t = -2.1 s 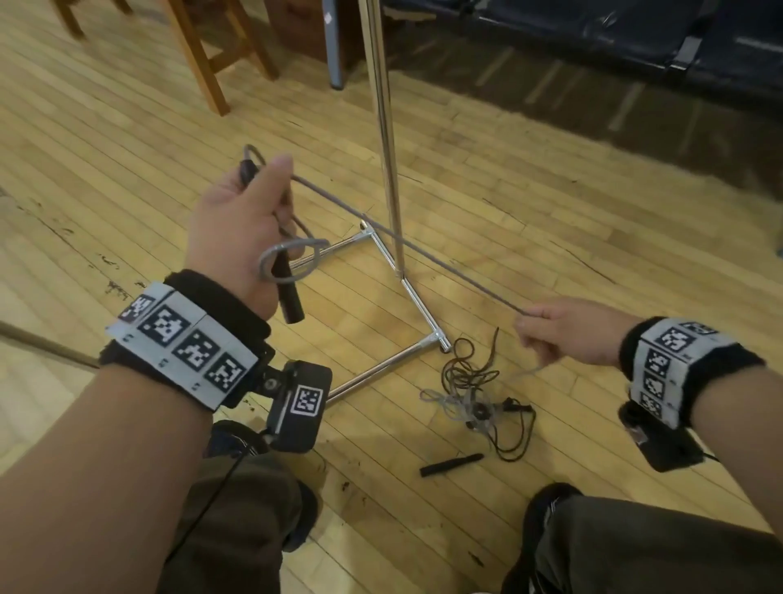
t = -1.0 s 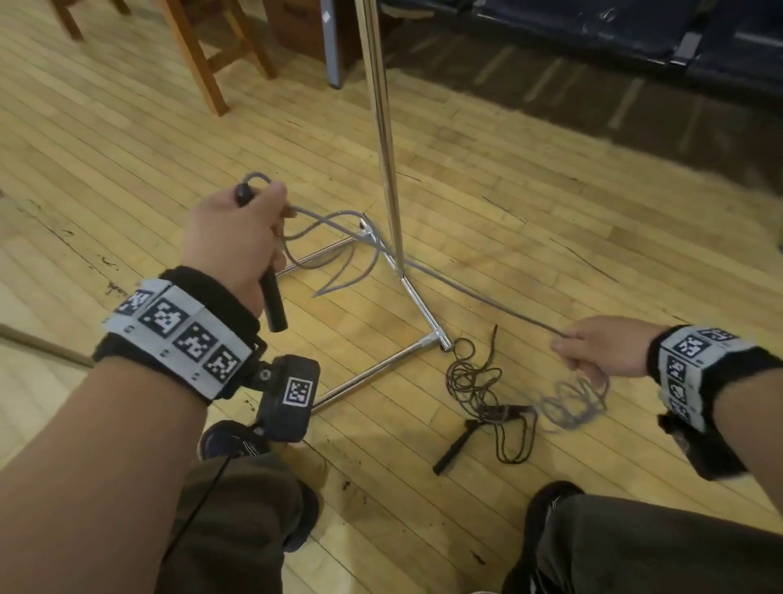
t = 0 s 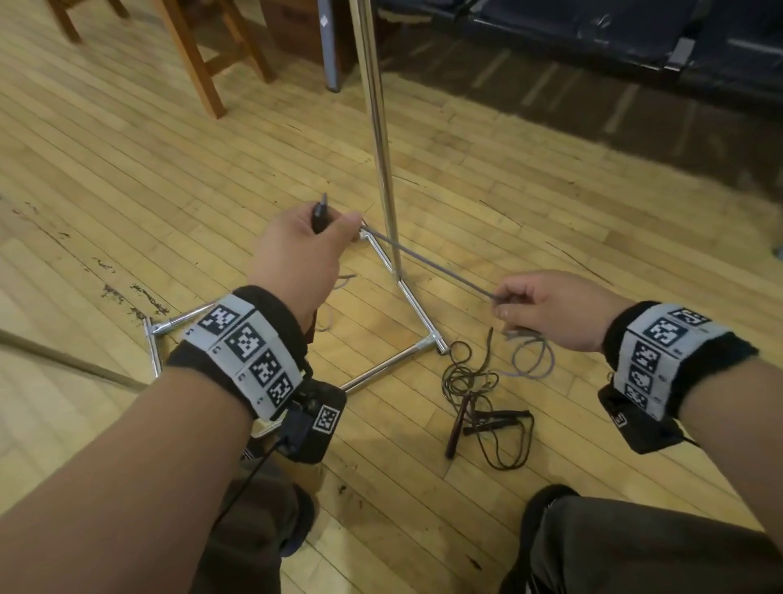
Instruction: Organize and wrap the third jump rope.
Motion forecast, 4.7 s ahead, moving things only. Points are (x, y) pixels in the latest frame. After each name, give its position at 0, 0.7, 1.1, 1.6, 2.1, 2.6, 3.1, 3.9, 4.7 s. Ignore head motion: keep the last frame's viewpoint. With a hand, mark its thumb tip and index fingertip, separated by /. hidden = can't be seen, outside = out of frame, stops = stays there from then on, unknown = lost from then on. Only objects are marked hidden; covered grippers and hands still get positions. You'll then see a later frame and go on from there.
gray jump rope with black handles: (422, 260) (446, 303) (398, 235) (423, 286) (416, 283) (339, 206) (389, 311) (394, 332) (419, 304)
left hand: (354, 206)/(354, 234) (430, 283)/(448, 268) (337, 197)/(342, 219) (417, 265)/(433, 236) (384, 229)/(383, 249) (272, 189)/(272, 164) (369, 225)/(369, 249) (433, 289)/(421, 304) (451, 332)/(453, 302)
right hand: (495, 309)/(494, 316) (440, 278)/(446, 306) (496, 301)/(505, 324) (450, 281)/(456, 314) (478, 296)/(480, 315) (523, 324)/(523, 345) (454, 290)/(465, 322) (460, 315)/(468, 330) (437, 269)/(432, 295)

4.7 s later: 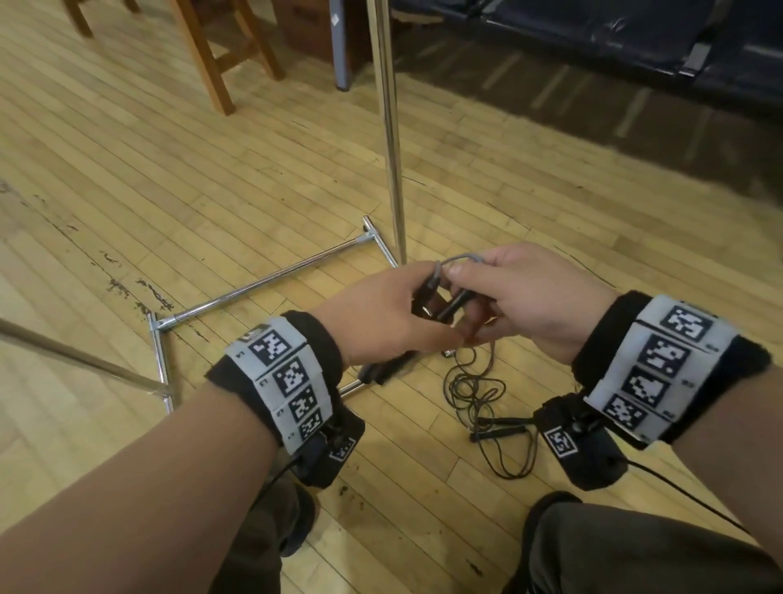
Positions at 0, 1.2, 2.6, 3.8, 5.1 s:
gray jump rope with black handles: (431, 306) (445, 178) (306, 301) (414, 323) (421, 331)
left hand: (463, 336)/(465, 305) (373, 189)/(372, 206) (303, 227)/(298, 212) (444, 294)/(444, 288) (435, 378)/(403, 349)
right hand: (450, 271)/(444, 297) (642, 124)/(639, 157) (532, 412)/(553, 438) (456, 340)/(450, 348) (431, 289)/(442, 321)

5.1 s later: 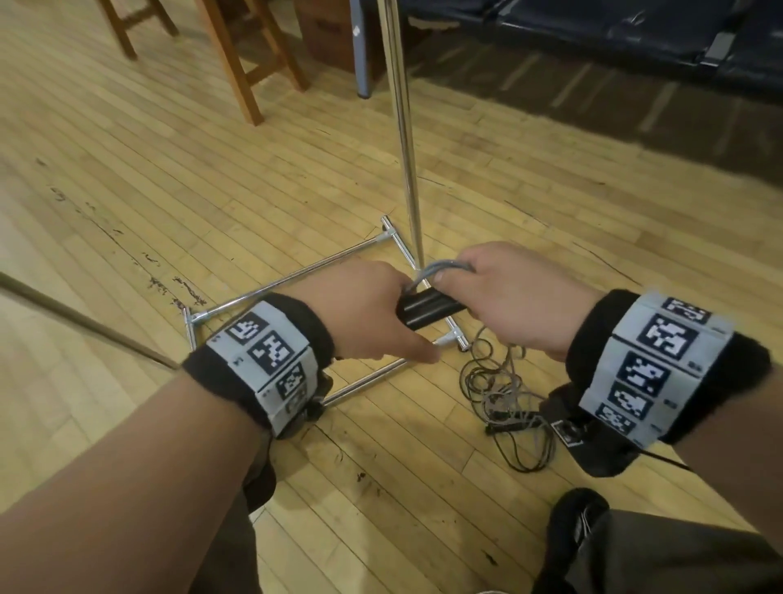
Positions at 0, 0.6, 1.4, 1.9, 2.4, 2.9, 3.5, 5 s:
gray jump rope with black handles: (426, 306) (434, 330) (418, 283) (450, 327) (433, 245) (447, 356) (397, 271) (459, 341)
left hand: (439, 350)/(411, 325) (443, 372)/(434, 335) (443, 313)/(411, 307) (461, 360)/(448, 330) (455, 278)/(441, 259) (438, 368)/(445, 357) (392, 304)/(394, 285) (450, 368)/(434, 363)
right hand: (434, 266)/(446, 297) (478, 267)/(484, 287) (459, 272)/(476, 302) (466, 292)/(476, 304) (466, 267)/(464, 302) (473, 329)/(487, 336) (414, 325)/(422, 344) (445, 312)/(448, 326)

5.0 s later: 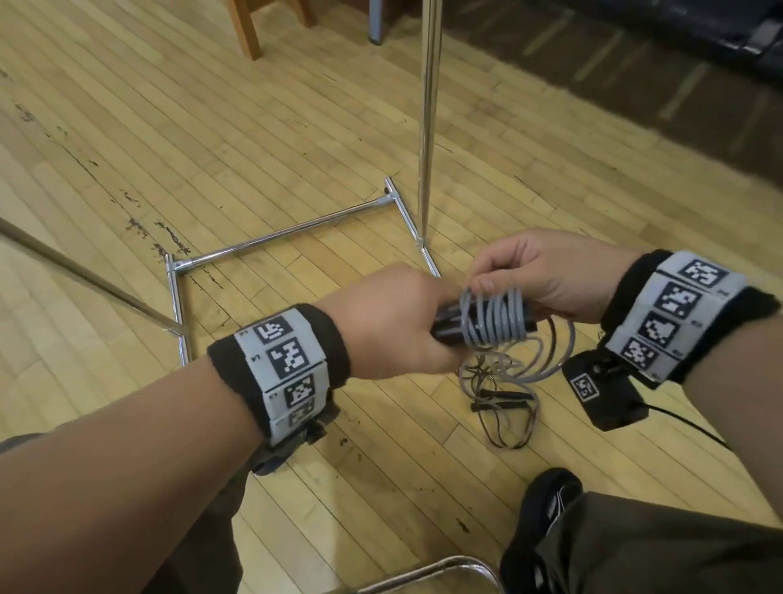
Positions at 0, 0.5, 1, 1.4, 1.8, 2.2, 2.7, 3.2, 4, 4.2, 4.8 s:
gray jump rope with black handles: (480, 318) (423, 326) (469, 328) (470, 236) (426, 243) (427, 244) (471, 341) (408, 245) (406, 230) (423, 234) (452, 345)
left hand: (466, 347)/(450, 339) (405, 331)/(405, 334) (447, 324)/(444, 314) (451, 249)/(423, 239) (447, 277)/(448, 259) (443, 253)/(443, 263) (469, 368)/(459, 343) (415, 268)/(408, 265) (419, 229)/(413, 235) (437, 235)/(425, 250) (449, 368)/(432, 359)
right hand: (469, 286)/(469, 301) (436, 335)/(453, 348) (447, 294)/(445, 316) (481, 211)/(472, 249) (443, 231)/(442, 265) (445, 249)/(456, 283) (471, 306)/(478, 314) (442, 294)/(450, 318) (455, 267)/(448, 211) (419, 289)/(404, 273) (451, 277)/(469, 292)

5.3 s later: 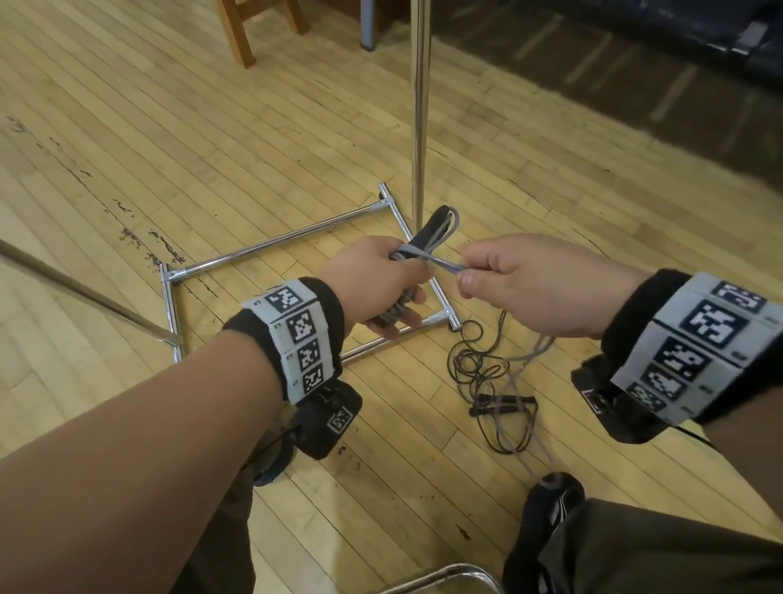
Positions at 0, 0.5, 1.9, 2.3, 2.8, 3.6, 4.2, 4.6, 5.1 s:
gray jump rope with black handles: (414, 257) (416, 242) (456, 265) (468, 335) (393, 264) (461, 350) (389, 288) (415, 314) (404, 346)
left hand: (429, 270)/(424, 273) (428, 218)/(438, 243) (481, 244)/(479, 274) (479, 346)/(476, 340) (424, 237)/(418, 257) (480, 362)/(454, 338) (423, 274)/(417, 280) (475, 288)/(452, 325) (458, 320)/(446, 331)
right hand: (456, 272)/(472, 298) (464, 264)/(473, 293) (505, 298)/(511, 325) (472, 302)/(489, 310) (441, 277)/(450, 299) (463, 307)/(470, 319) (456, 296)/(465, 322) (468, 307)/(479, 330) (445, 283)/(437, 288)

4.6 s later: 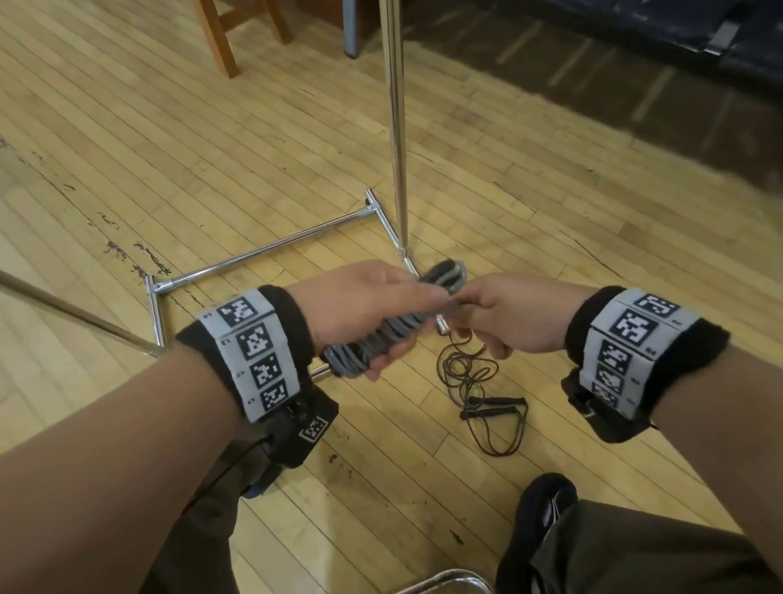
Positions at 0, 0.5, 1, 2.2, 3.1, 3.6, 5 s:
gray jump rope with black handles: (391, 322) (383, 354) (383, 325) (375, 316) (353, 328) (354, 338) (385, 294)
left hand: (447, 295)/(427, 332) (436, 326)/(425, 337) (419, 293)/(415, 301) (406, 286)/(402, 293) (406, 296)/(398, 303) (404, 312)/(392, 321) (399, 291)/(400, 299)
right hand: (445, 313)/(457, 335) (420, 290)/(413, 295) (438, 263)/(410, 269) (416, 283)/(417, 293) (385, 274)/(373, 278) (394, 280)/(394, 287) (421, 268)/(411, 268)

